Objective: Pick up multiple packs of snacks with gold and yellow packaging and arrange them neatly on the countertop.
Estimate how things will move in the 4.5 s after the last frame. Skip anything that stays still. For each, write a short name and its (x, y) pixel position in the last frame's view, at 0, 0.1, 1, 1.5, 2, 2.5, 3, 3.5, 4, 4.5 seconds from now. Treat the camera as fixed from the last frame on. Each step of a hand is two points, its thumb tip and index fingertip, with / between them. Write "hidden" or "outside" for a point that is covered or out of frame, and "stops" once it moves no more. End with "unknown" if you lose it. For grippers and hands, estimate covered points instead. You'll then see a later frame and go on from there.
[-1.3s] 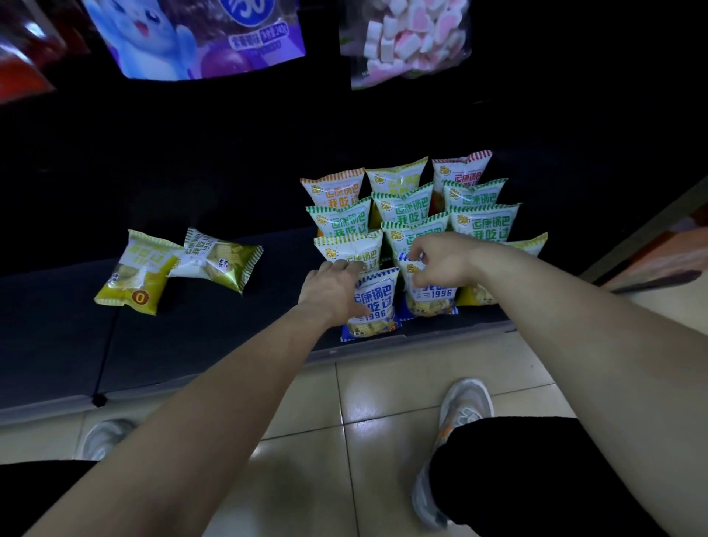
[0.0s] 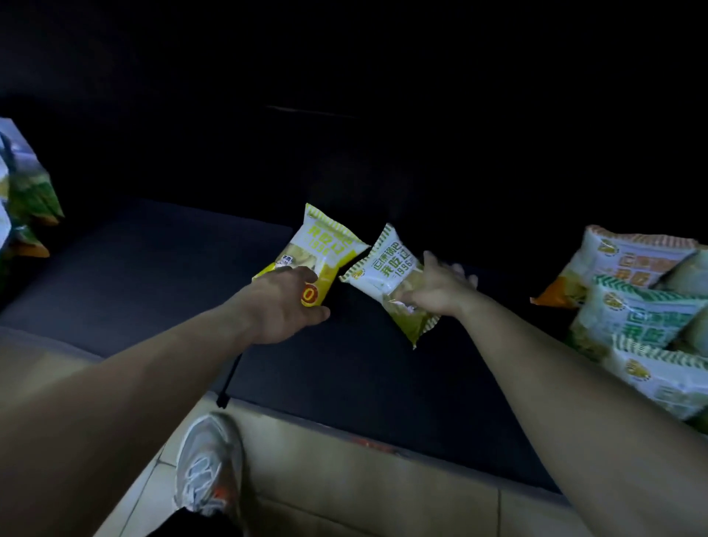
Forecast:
white and olive-gold snack bag: (395, 282) (403, 292) (574, 335) (527, 276) (519, 262) (516, 253) stops
white and bright yellow snack bag: (314, 255) (314, 255) (314, 255) (314, 255) (314, 255) (314, 255) (314, 255) (308, 261) (293, 284) (374, 332)
left hand: (329, 310)/(314, 272) (335, 311)/(319, 273) (595, 379)/(558, 286) (528, 291)/(531, 233) (514, 265)/(523, 212) (505, 262)/(503, 197) (266, 324)/(250, 269) (238, 301)/(222, 264) (222, 307)/(206, 268) (368, 362)/(355, 282)
right hand: (394, 296)/(423, 256) (397, 314)/(426, 275) (618, 396)/(626, 296) outside (687, 360)/(685, 310) (630, 356)/(624, 306) (391, 345)/(400, 299) (301, 256)/(346, 245) (276, 306)/(313, 253) (382, 398)/(390, 271)

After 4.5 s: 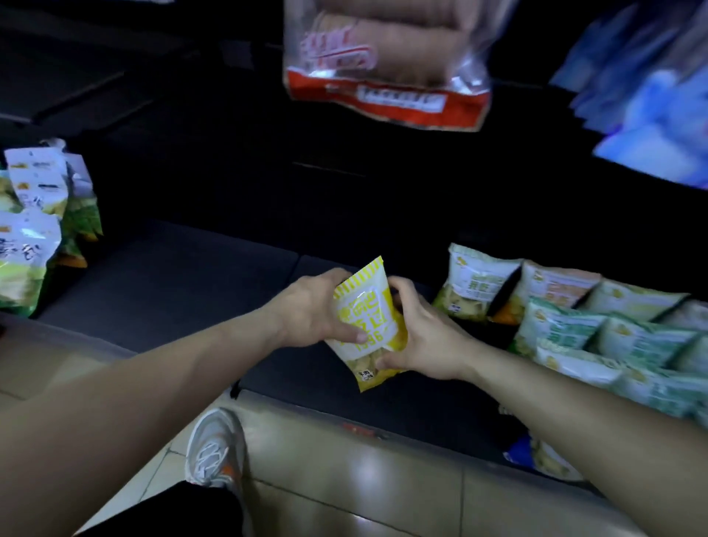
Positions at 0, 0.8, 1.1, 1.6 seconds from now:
white and bright yellow snack bag: (368, 324) (483, 326) stops
left hand: (364, 341)/(356, 289) (484, 336)/(486, 290) (489, 331)/(487, 286) (496, 328)/(491, 278)
right hand: (373, 367)/(381, 282) (636, 386)/(638, 348) (620, 379)/(618, 342) (608, 375)/(606, 337)

